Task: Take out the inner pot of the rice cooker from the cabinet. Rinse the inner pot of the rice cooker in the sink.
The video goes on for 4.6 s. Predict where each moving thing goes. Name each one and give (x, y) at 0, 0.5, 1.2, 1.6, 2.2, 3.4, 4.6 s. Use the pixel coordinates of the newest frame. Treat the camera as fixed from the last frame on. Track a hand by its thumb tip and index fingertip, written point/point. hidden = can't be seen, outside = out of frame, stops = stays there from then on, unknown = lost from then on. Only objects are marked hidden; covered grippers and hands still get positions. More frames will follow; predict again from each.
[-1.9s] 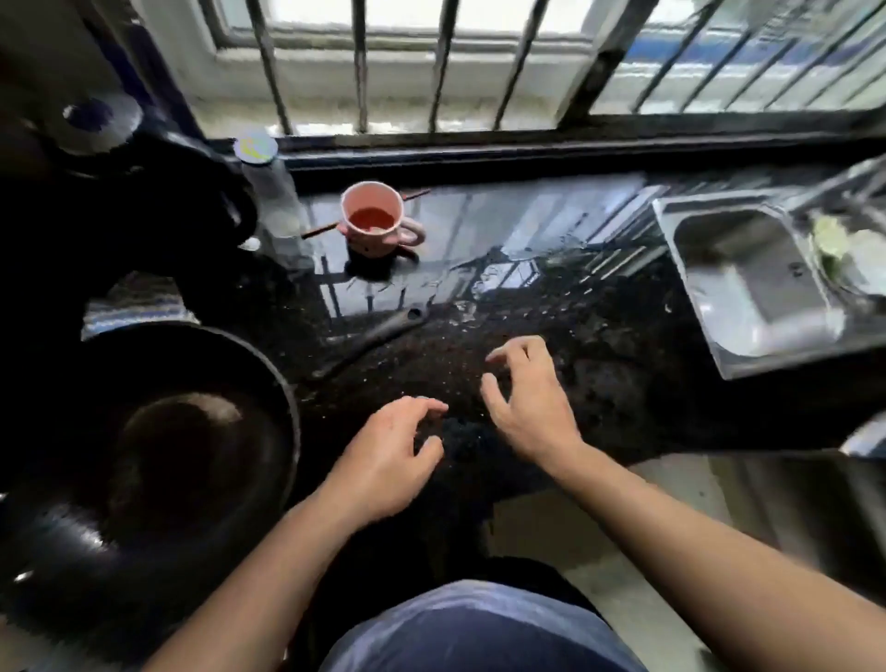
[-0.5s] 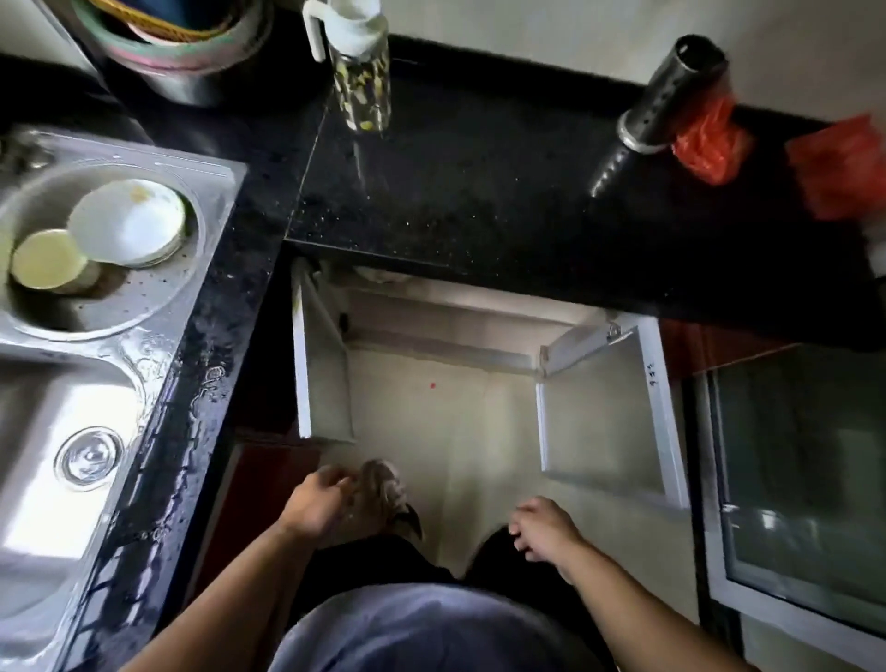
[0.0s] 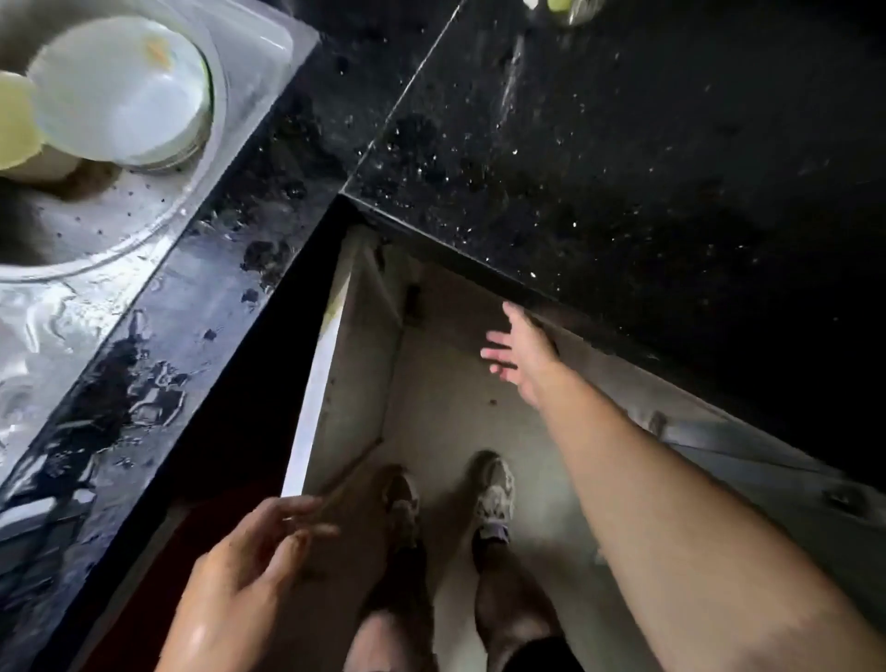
cream electric cooker pot with black interior: (476, 290) (466, 272) hidden hidden hidden hidden hidden
left hand: (303, 533)/(322, 498) (312, 508)/(327, 495) (301, 602)/(312, 560) outside outside outside outside
right hand: (503, 315)/(490, 323) (495, 283)/(485, 281) outside (299, 601)/(426, 538) outside outside outside

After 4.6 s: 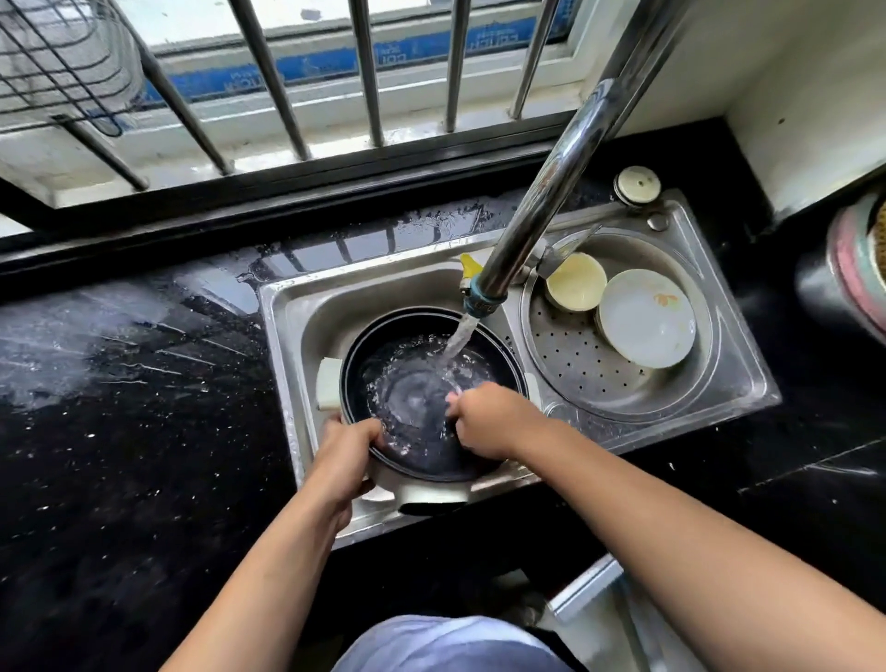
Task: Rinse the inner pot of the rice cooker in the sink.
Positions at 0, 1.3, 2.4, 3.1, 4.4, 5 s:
cream electric cooker pot with black interior: (426, 402) (434, 381) (445, 414) (412, 378) (358, 419) (356, 430)
left hand: (383, 442)/(372, 427) (382, 448)/(384, 425) (394, 473)/(401, 476) (358, 456)/(360, 431) (252, 410)/(263, 383) (236, 425)/(254, 399)
right hand: (471, 422)/(453, 416) (540, 333)/(512, 335) (418, 416)/(433, 383) (428, 484)/(434, 479) (432, 396)/(412, 404) (444, 415)/(417, 414)

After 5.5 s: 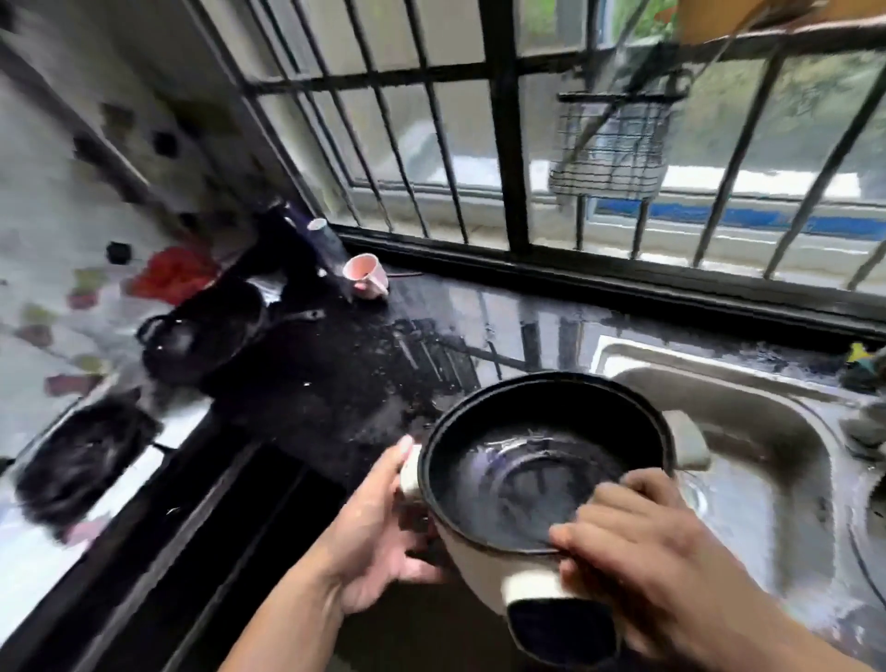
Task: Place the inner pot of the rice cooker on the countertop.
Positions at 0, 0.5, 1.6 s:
cream electric cooker pot with black interior: (547, 492) (267, 508) (315, 377)
left hand: (421, 449)/(461, 482) (215, 570)/(220, 558) (275, 382)/(277, 377)
right hand: (556, 528)/(552, 532) (306, 497)/(342, 428) (337, 387)/(351, 402)

